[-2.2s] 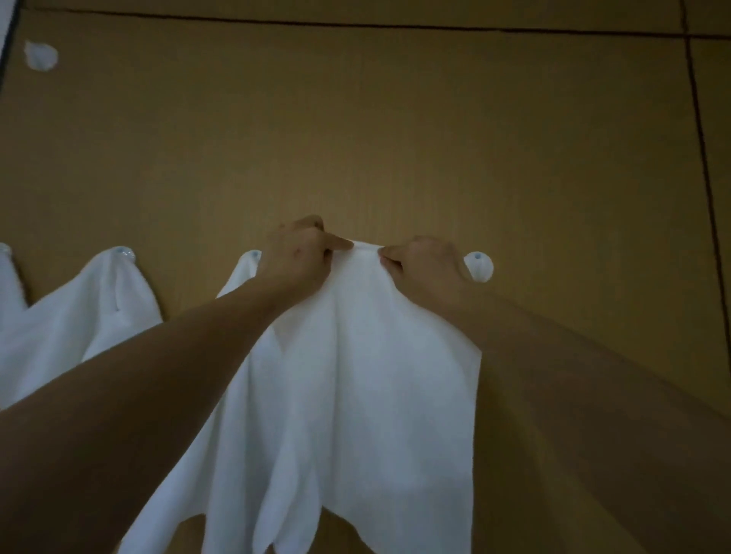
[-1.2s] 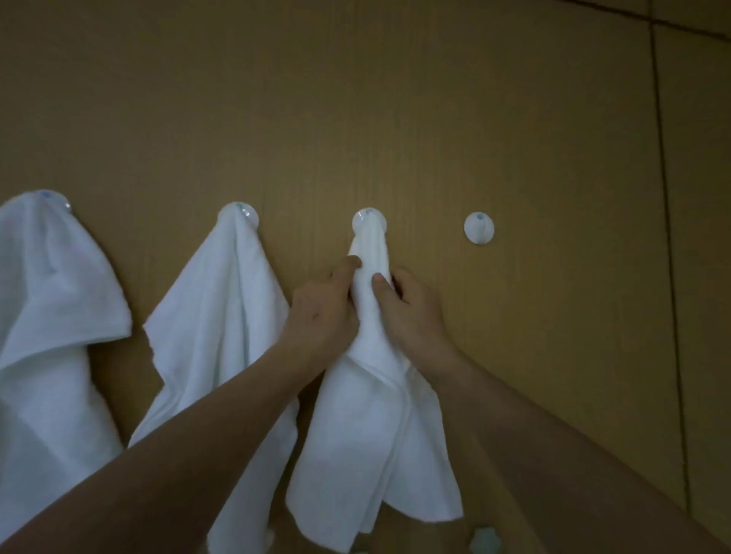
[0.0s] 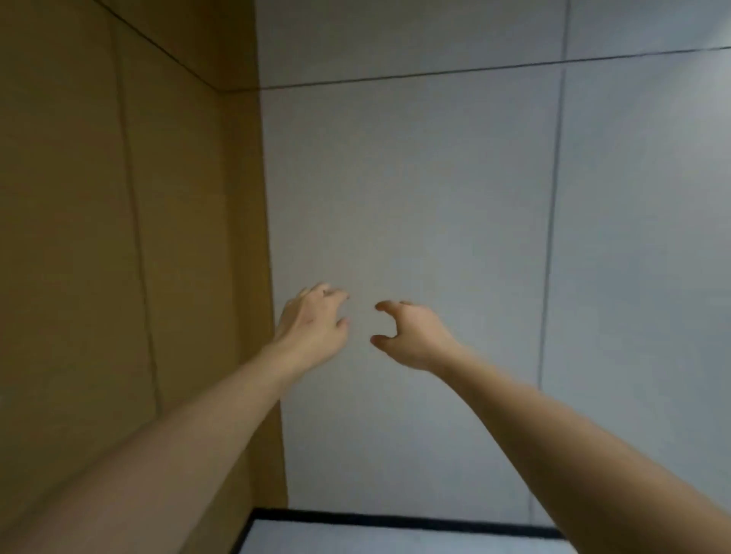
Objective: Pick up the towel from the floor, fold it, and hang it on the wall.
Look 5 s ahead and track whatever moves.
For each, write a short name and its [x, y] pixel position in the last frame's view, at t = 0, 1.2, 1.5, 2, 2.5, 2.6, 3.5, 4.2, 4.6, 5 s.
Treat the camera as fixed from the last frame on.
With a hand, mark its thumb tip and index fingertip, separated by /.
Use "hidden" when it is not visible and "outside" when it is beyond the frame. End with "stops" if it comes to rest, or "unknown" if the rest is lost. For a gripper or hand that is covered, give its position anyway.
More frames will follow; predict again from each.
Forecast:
left hand: [348, 313]/[347, 288] outside outside outside outside outside outside outside outside unknown
right hand: [372, 335]/[379, 301] outside outside outside outside outside outside outside outside unknown

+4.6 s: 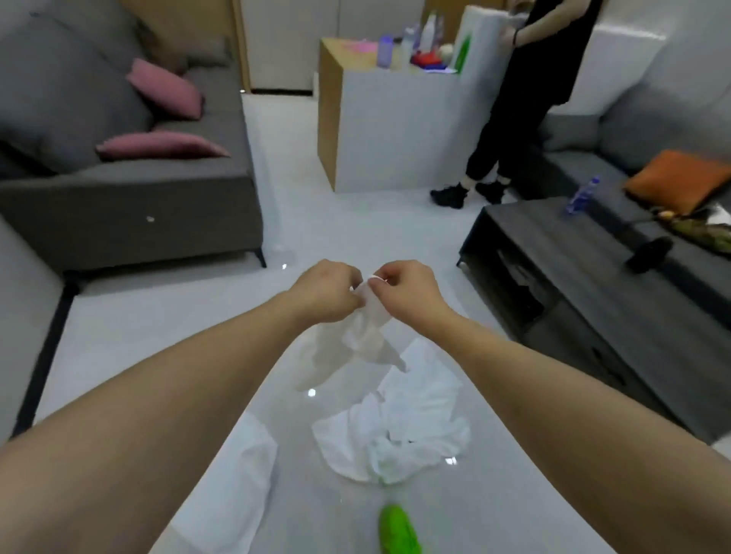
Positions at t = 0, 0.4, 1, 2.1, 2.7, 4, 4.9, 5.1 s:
white towel: [348, 340] [545, 364] outside outside outside outside outside outside
left hand: [364, 295]/[361, 289] [606, 214]/[627, 230] outside outside outside outside outside outside
right hand: [375, 279]/[370, 288] [669, 265]/[674, 272] outside outside outside outside outside outside

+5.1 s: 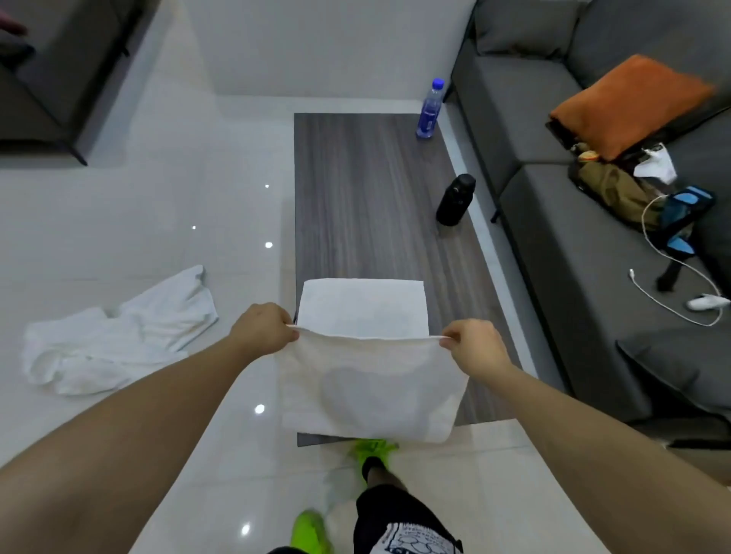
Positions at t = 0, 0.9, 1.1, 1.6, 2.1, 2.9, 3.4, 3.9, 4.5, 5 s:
white towel: [369, 360] [365, 324] [364, 327] [355, 338] [236, 263] hidden hidden hidden hidden hidden
left hand: [293, 334]/[289, 337] [307, 377]/[289, 374] [306, 393]/[295, 392] [276, 361]/[274, 362] outside/[19, 169] unknown
right hand: [446, 340]/[444, 344] [407, 387]/[410, 394] [419, 400]/[441, 402] [423, 374]/[424, 373] [344, 142]/[347, 145] unknown

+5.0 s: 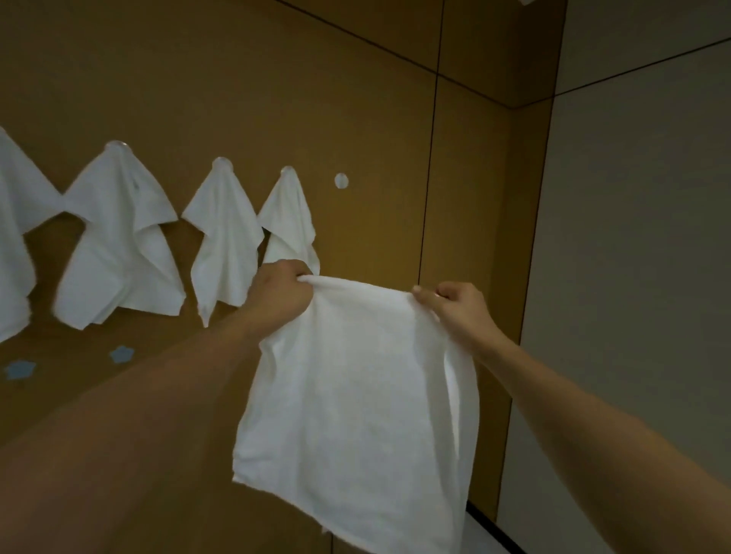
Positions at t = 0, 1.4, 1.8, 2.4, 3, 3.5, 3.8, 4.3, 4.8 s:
white towel: [360, 409] [344, 236] [339, 241] [351, 249] [344, 221] [344, 221] hidden hidden hidden
left hand: [301, 281]/[314, 283] [331, 174]/[339, 170] [337, 185]/[331, 187] [338, 222]/[337, 216] [362, 239]/[362, 231] [536, 309]/[545, 292] outside unknown
right hand: [414, 290]/[427, 315] [362, 188]/[359, 183] [356, 190]/[352, 185] [353, 224]/[349, 228] [386, 254]/[392, 240] [565, 338]/[588, 317] outside unknown

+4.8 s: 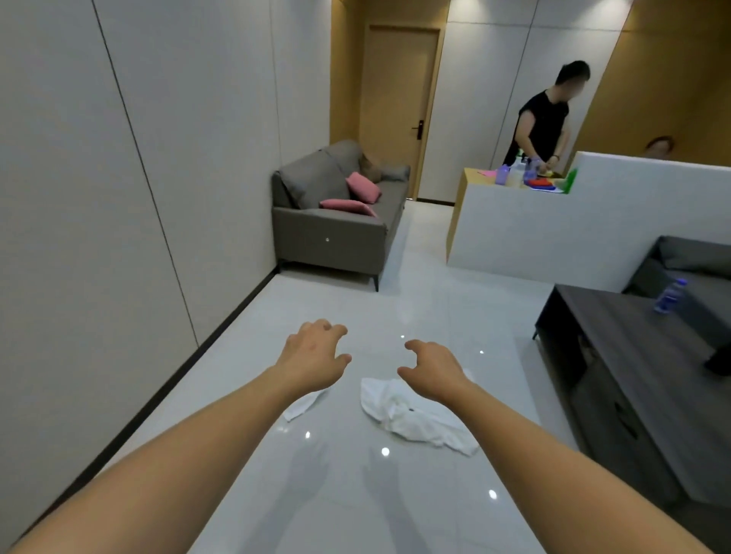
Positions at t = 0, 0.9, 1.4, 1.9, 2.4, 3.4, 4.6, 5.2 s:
white towel: [304, 404] [304, 404] [304, 404] [302, 384] [302, 355] [479, 260] outside outside
left hand: [348, 352]/[343, 326] [297, 328]/[291, 325] [301, 361]/[297, 363] [285, 397]/[282, 400] [293, 357]/[292, 361] [499, 230]/[499, 230] outside outside
right hand: [402, 368]/[409, 343] [338, 335]/[341, 335] [325, 365]/[326, 370] [312, 393]/[313, 395] [314, 356]/[314, 356] [485, 262]/[490, 264] outside outside

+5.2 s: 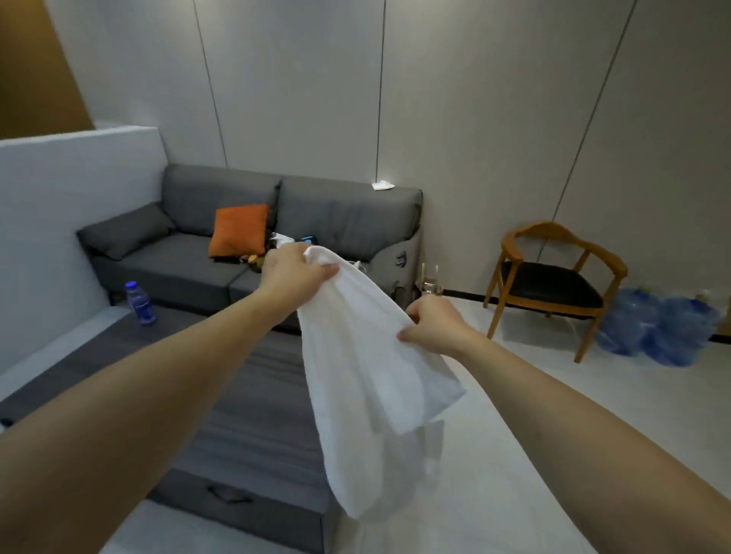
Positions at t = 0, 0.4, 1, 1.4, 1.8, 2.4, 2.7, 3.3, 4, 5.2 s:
white towel: [365, 371] [257, 328] [81, 251] [107, 260] [190, 314] [291, 372] [294, 378] [255, 383] [246, 404] [182, 480]
left hand: [336, 259]/[323, 257] [192, 232]/[191, 233] outside [29, 226]/[32, 226] [175, 323]/[178, 324] [314, 410]/[314, 416] [305, 414]/[305, 420] [189, 387]/[190, 394] [291, 431]/[298, 437] [159, 417]/[157, 432]
right hand: [398, 334]/[407, 338] [310, 249]/[311, 256] [135, 165]/[129, 168] [172, 219]/[168, 224] [255, 287]/[248, 294] [353, 341]/[351, 347] [349, 342]/[347, 347] [249, 325]/[249, 328] [311, 406]/[315, 408] [184, 369]/[175, 374]

